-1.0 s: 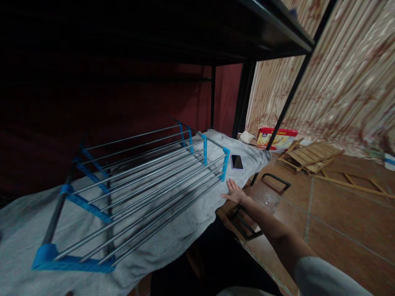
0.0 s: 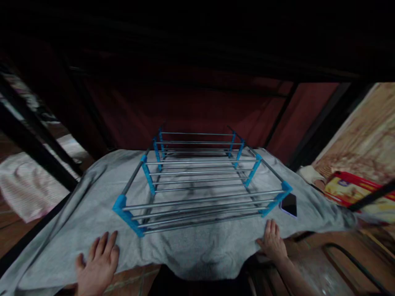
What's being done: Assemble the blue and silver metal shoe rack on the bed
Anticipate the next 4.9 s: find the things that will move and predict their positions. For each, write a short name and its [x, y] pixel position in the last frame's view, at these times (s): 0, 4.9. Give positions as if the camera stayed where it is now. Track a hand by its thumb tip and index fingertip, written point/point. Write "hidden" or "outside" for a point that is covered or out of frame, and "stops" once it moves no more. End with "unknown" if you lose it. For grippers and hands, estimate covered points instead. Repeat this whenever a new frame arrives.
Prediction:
left hand: [112, 247]/[115, 235] [60, 230]/[51, 225]

